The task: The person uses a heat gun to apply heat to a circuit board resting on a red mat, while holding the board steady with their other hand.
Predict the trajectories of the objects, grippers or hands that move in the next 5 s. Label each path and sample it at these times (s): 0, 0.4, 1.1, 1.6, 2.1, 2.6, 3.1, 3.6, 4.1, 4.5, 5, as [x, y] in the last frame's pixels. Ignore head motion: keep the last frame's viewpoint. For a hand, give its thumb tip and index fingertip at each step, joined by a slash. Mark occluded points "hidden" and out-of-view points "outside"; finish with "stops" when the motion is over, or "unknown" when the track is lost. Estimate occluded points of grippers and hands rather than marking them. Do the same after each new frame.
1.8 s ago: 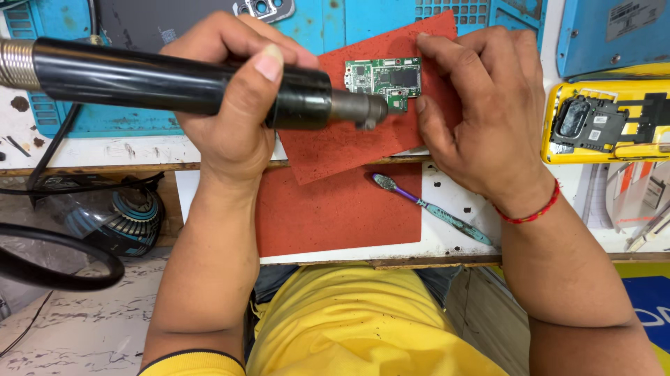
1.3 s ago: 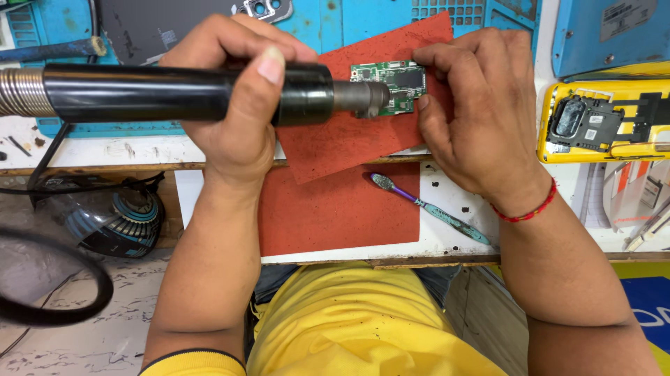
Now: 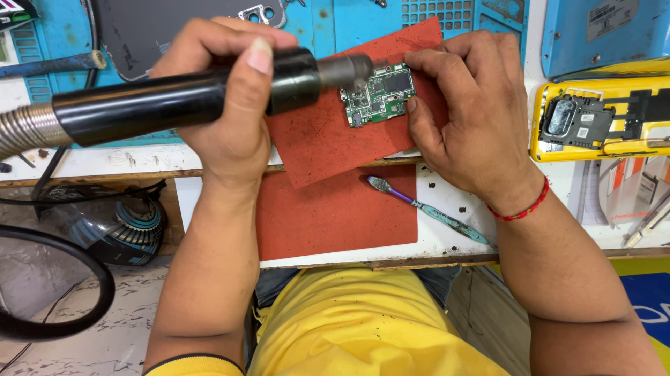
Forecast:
black heat gun with metal nozzle: [194, 99] [201, 102] [199, 99] [206, 108] [209, 106] [206, 100] [210, 109] [208, 107] [204, 103] stops
left hand: [266, 56]/[265, 60] [270, 57]/[267, 61] [270, 59]/[268, 67] [272, 65]/[270, 65] [279, 64]/[275, 69] [277, 61]/[272, 61] [276, 65]/[273, 67] [266, 61]/[267, 66] [269, 57]/[271, 71] [269, 55]/[267, 57] [269, 56]/[273, 70]

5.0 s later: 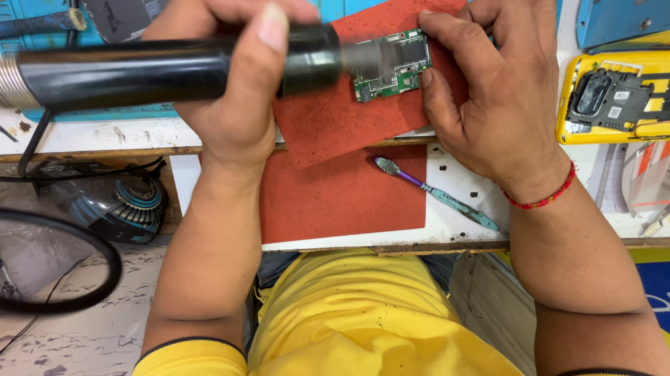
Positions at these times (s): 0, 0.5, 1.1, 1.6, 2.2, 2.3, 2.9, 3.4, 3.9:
black heat gun with metal nozzle: [191, 70] [193, 73] [192, 71] [190, 80] [178, 66] [191, 75] [155, 55] [158, 66] [183, 82]
left hand: [267, 12]/[272, 32] [281, 16]/[275, 32] [268, 14]/[266, 17] [267, 30]/[266, 33] [252, 21]/[258, 27] [256, 27]/[260, 37] [233, 12]/[245, 31] [232, 11]/[247, 30] [256, 19]/[258, 31]
right hand: [450, 84]/[441, 38] [450, 82]/[441, 38] [448, 83]/[439, 35] [435, 76]/[438, 34] [428, 80]/[434, 31] [428, 79]/[432, 29] [433, 69]/[435, 14] [432, 72]/[429, 16] [432, 73]/[428, 17]

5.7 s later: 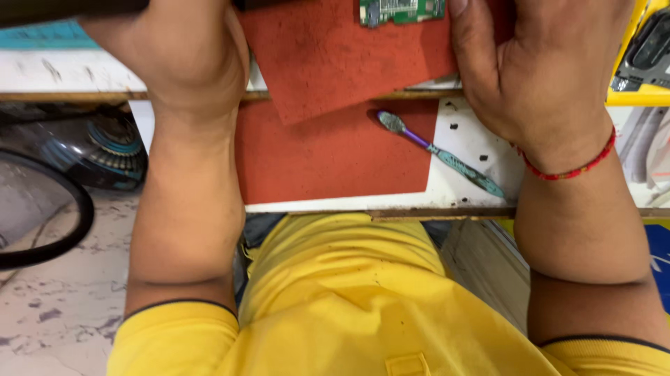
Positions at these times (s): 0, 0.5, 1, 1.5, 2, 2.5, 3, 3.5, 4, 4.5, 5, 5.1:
black heat gun with metal nozzle: [115, 5] outside outside outside [127, 1] [154, 5] [147, 6] outside outside [167, 4] [174, 27] [180, 24]
small green circuit board: [402, 6] [421, 14] outside [406, 9] [406, 10] [406, 4] [405, 6] [409, 6] [410, 5] [407, 11] [406, 16] [409, 10]
right hand: [492, 33]/[489, 5] [486, 38]/[486, 7] [461, 15]/outside [454, 22]/outside [452, 20]/outside [453, 19]/outside [452, 23]/outside [456, 17]/outside [457, 21]/outside [454, 26]/outside stops

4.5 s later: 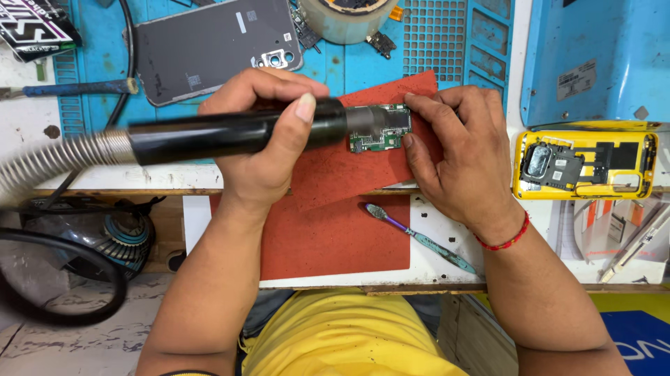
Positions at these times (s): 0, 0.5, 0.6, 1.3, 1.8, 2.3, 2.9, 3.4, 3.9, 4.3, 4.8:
black heat gun with metal nozzle: [243, 133] [243, 143] [246, 141] [241, 150] [243, 142] [251, 139] [247, 141] [247, 141] [244, 136] [247, 140] [238, 132]
left hand: [316, 99]/[310, 101] [308, 112]/[303, 108] [304, 112]/[300, 108] [304, 119]/[300, 111] [310, 113]/[301, 106] [308, 111]/[302, 101] [312, 110]/[306, 104] [308, 106]/[303, 106] [308, 108]/[305, 107] [309, 108]/[304, 111] [304, 102]/[299, 102]

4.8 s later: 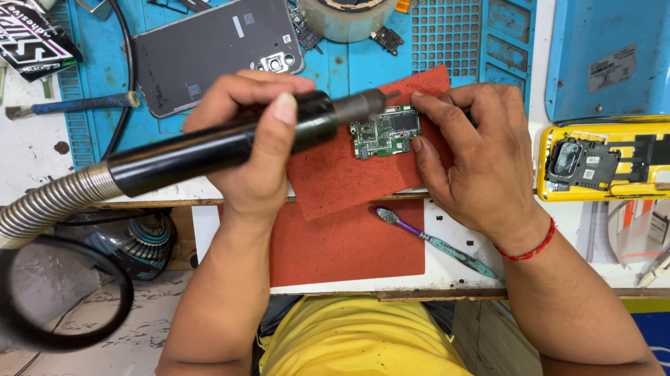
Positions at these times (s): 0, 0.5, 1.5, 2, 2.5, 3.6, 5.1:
black heat gun with metal nozzle: [228, 145] [236, 148] [236, 152] [237, 156] [231, 149] [239, 153] [260, 163]
left hand: [294, 112]/[291, 110] [302, 116]/[297, 115] [287, 108]/[286, 111] [295, 115]/[290, 115] [290, 109]/[288, 108] [304, 121]/[301, 115] [302, 128]/[304, 127]
right hand: [420, 139]/[417, 99] [420, 140]/[416, 100] [416, 138]/[416, 104] [416, 141]/[414, 106] [416, 140]/[416, 105] [418, 141]/[415, 103] [420, 153]/[426, 108]

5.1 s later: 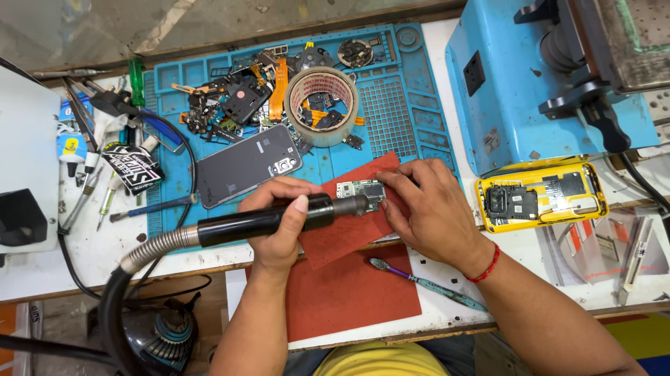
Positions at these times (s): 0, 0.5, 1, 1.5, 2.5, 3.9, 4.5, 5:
black heat gun with metal nozzle: [272, 220] [262, 218] [259, 223] [264, 223] [259, 219] [258, 213] stops
right hand: [384, 206]/[380, 175] [383, 208]/[379, 178] [374, 216]/[388, 190] [381, 210]/[386, 186] [391, 202]/[371, 179] [387, 196]/[370, 176] [384, 195]/[373, 174] [386, 199]/[377, 172]

